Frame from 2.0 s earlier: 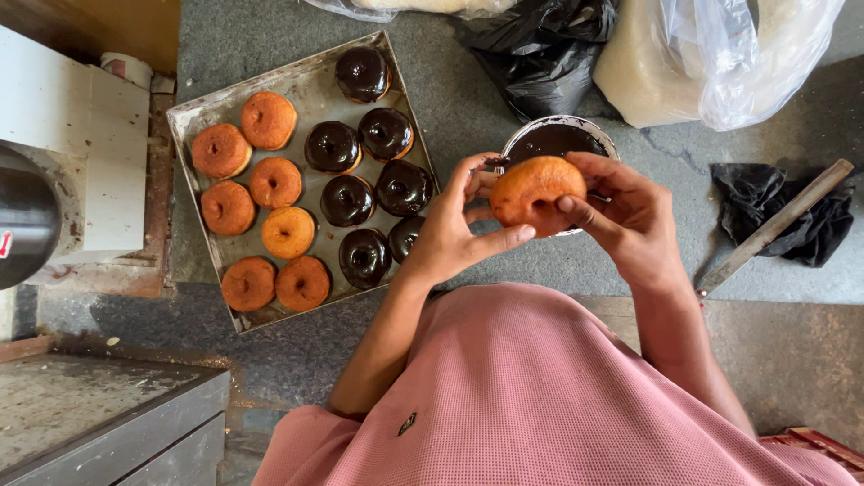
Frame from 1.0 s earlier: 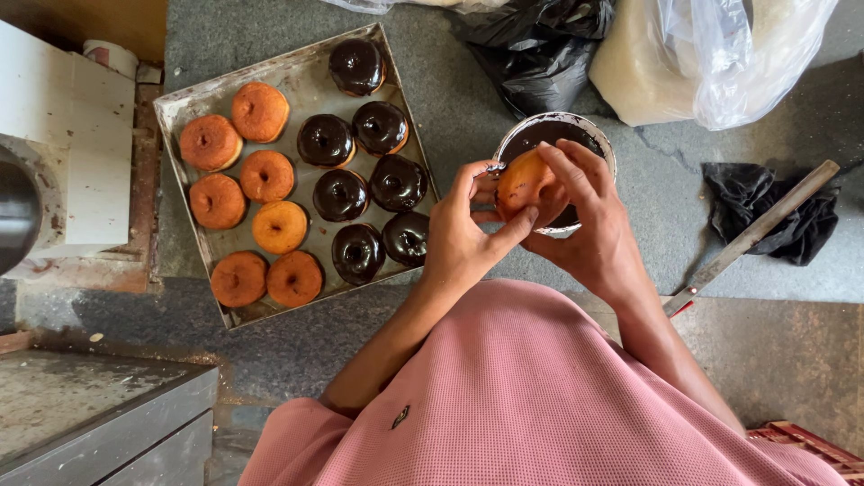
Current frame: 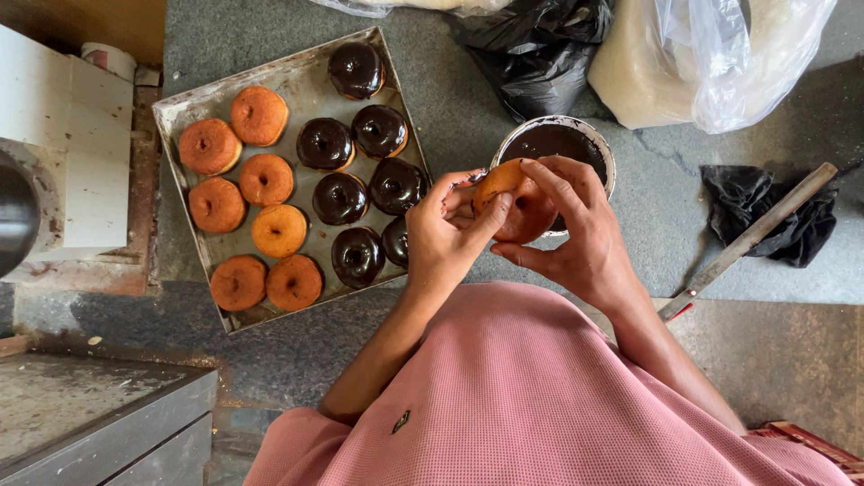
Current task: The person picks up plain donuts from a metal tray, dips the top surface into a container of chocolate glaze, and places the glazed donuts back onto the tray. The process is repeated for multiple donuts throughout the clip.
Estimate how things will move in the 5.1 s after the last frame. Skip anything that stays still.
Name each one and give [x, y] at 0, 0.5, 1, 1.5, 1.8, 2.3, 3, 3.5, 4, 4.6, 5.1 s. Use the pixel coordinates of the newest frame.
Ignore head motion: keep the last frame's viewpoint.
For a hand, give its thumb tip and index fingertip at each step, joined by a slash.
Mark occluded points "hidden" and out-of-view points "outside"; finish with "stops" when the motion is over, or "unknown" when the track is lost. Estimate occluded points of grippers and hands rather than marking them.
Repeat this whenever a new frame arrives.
ring donut: [516, 200] [523, 198] [519, 199] [523, 201] [519, 204] [522, 202] [549, 180] [537, 178] stops
left hand: [503, 200]/[484, 173] [520, 208]/[495, 194] [521, 206]/[492, 165] [511, 206]/[480, 157] [509, 202]/[474, 158] [526, 200]/[477, 159] [468, 188]/[439, 157] [464, 190]/[434, 155] [468, 194]/[439, 160] [476, 201]/[448, 167] [477, 202]/[449, 167]
right hand: [502, 253]/[525, 165] [515, 248]/[521, 168] [513, 249]/[522, 171] [554, 213]/[550, 178] [543, 213]/[544, 172] [511, 249]/[528, 158] [546, 218]/[539, 146] [531, 215]/[532, 136] [533, 212]/[524, 144] [539, 215]/[526, 146] [536, 208]/[526, 146]

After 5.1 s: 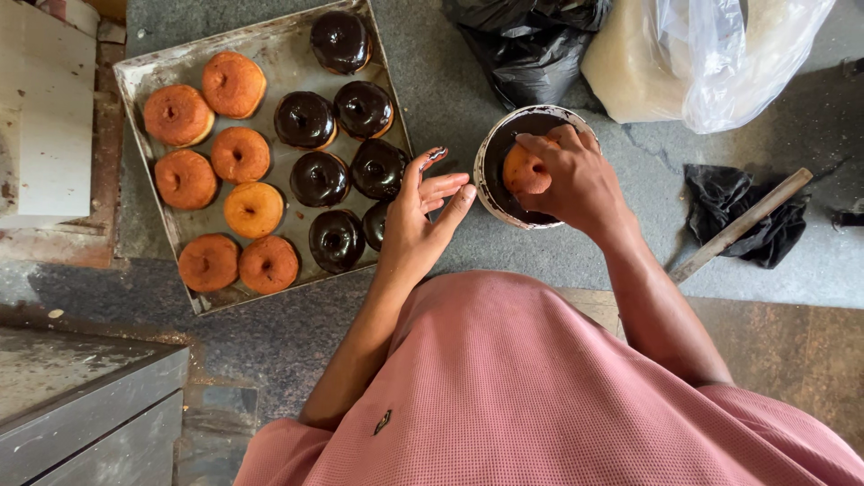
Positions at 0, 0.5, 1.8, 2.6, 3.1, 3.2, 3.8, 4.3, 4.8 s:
ring donut: [531, 169] [602, 139] [589, 144] [614, 139] [586, 148] [585, 146] [602, 143] [586, 141] [594, 145]
left hand: [470, 190]/[442, 152] [471, 184]/[438, 146] [574, 198]/[549, 118] [491, 266]/[505, 205] [592, 232]/[535, 139] [582, 227]/[525, 145] [487, 259]/[499, 188] [585, 269]/[570, 165] [579, 256]/[547, 153]
right hand: [528, 199]/[521, 134] [626, 175]/[621, 86] [616, 161]/[609, 99] [663, 125]/[623, 117] [634, 127]/[582, 136] [637, 126]/[580, 135] [654, 126]/[602, 134] [641, 127]/[566, 134] [647, 132]/[568, 130]

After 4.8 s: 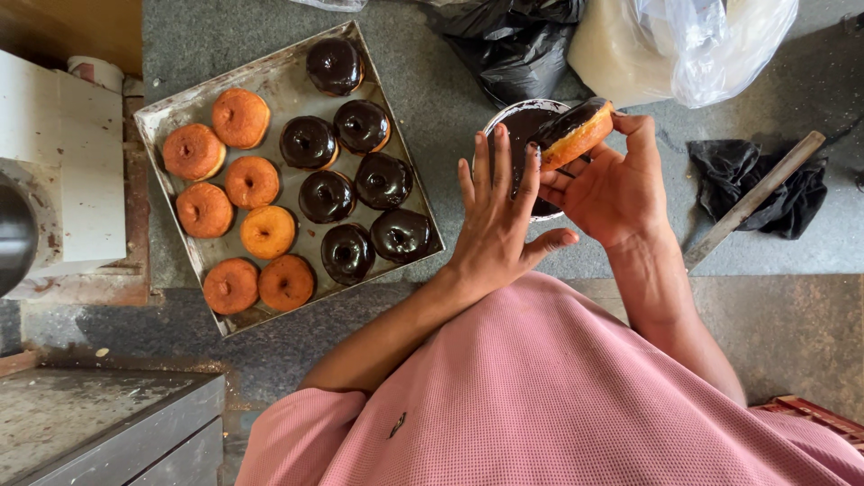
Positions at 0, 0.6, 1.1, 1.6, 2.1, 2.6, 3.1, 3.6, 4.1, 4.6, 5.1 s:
ring donut: [574, 134] [582, 136] [594, 139] [589, 127] [578, 133] [577, 130] [537, 144] [527, 164] [536, 172] [565, 171] [594, 147]
left hand: [574, 244]/[528, 147] [526, 234]/[504, 159] [478, 261]/[487, 201] [483, 196]/[451, 157] [490, 211]/[463, 171] [513, 220]/[472, 154] [519, 212]/[484, 150] [485, 193]/[475, 154] [545, 235]/[524, 131] [522, 216]/[500, 144] [506, 257]/[504, 193]
right hand: [623, 115]/[548, 123] [631, 120]/[571, 127] [641, 126]/[600, 137] [587, 147]/[633, 103] [581, 141]/[616, 106] [638, 116]/[574, 142] [624, 123]/[551, 122] [619, 145]/[546, 110] [611, 172]/[551, 123] [633, 172]/[571, 117] [657, 143]/[596, 122]

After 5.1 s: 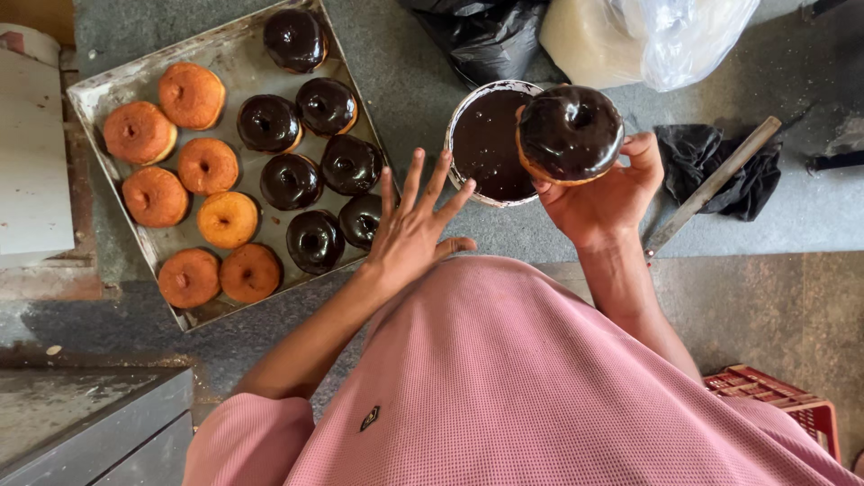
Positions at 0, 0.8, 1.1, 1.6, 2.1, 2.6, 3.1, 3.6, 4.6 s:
ring donut: [570, 135] [525, 154] [479, 157] [374, 132] [262, 61] [256, 67] stops
ring donut: [192, 96] [192, 96] [192, 96] [192, 96] [192, 96] [192, 96] [180, 114] [136, 90] [467, 156]
left hand: [475, 247]/[474, 182] [457, 190]/[480, 162] [416, 202]/[438, 166] [319, 169]/[333, 138] [241, 66]/[243, 62] [227, 82]/[209, 61] [183, 90]/[165, 62] [200, 101]/[116, 51] [459, 159]/[467, 136]
right hand: [627, 134]/[569, 111] [565, 131]/[508, 125] [519, 131]/[472, 125] [425, 121]/[407, 124] [473, 106]/[454, 115] [469, 111]/[449, 116] [519, 132]/[501, 131] [482, 124]/[467, 126] [473, 205]/[480, 114]

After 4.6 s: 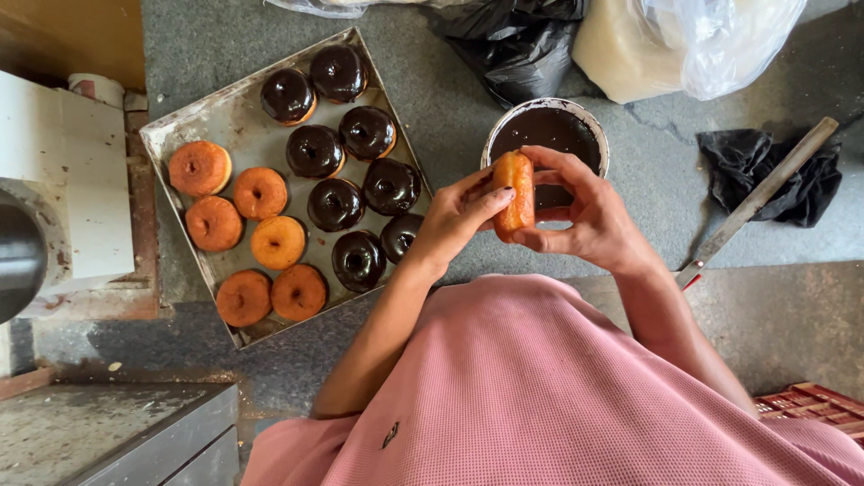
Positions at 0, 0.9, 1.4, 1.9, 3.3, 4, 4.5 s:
ring donut: [513, 196] [549, 163] [540, 171] [553, 175] [589, 135] [639, 122] [612, 120]
left hand: [503, 193]/[508, 167] [441, 183]/[458, 178] [447, 184]/[459, 175] [452, 190]/[463, 184] [611, 197]/[540, 112] [498, 260]/[519, 196] [637, 229]/[587, 121]
right hand: [519, 240]/[522, 149] [550, 192]/[548, 127] [543, 197]/[536, 138] [554, 192]/[556, 134] [638, 108]/[589, 97] [698, 97]/[634, 90] [665, 100]/[580, 119]

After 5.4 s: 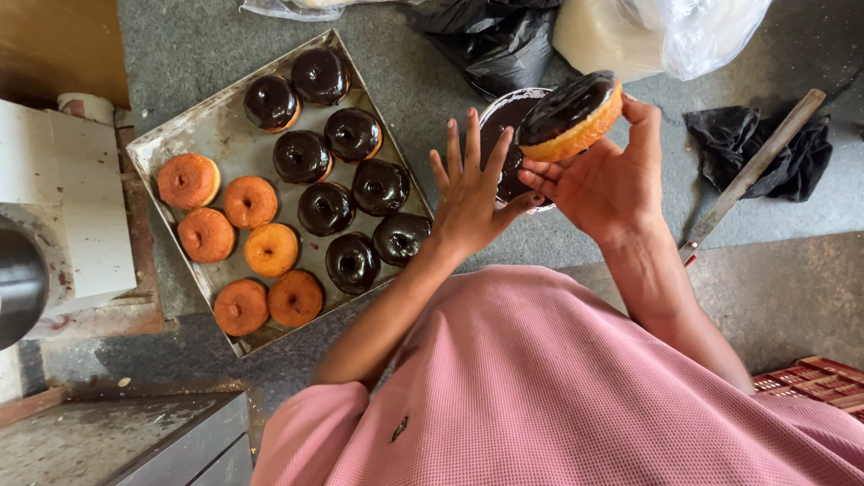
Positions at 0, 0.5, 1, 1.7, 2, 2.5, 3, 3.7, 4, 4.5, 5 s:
ring donut: [570, 117] [606, 128] [557, 125] [578, 130] [566, 164] [547, 158] [580, 98] [564, 112] [516, 150] [432, 192] [379, 181]
left hand: [541, 204]/[505, 128] [476, 249]/[484, 189] [552, 227]/[529, 133] [488, 239]/[480, 169] [481, 200]/[464, 147] [485, 122]/[514, 143] [509, 171]/[523, 164] [470, 198]/[465, 178] [448, 193]/[472, 175] [378, 209]/[407, 216] [334, 201]/[355, 162]
right hand: [632, 96]/[536, 115] [680, 129]/[599, 90] [617, 111]/[557, 97] [652, 121]/[573, 104] [618, 187]/[572, 108] [573, 193]/[562, 108] [612, 109]/[607, 51] [625, 87]/[536, 103] [564, 114]/[495, 125] [448, 142]/[412, 179] [390, 139]/[362, 173]

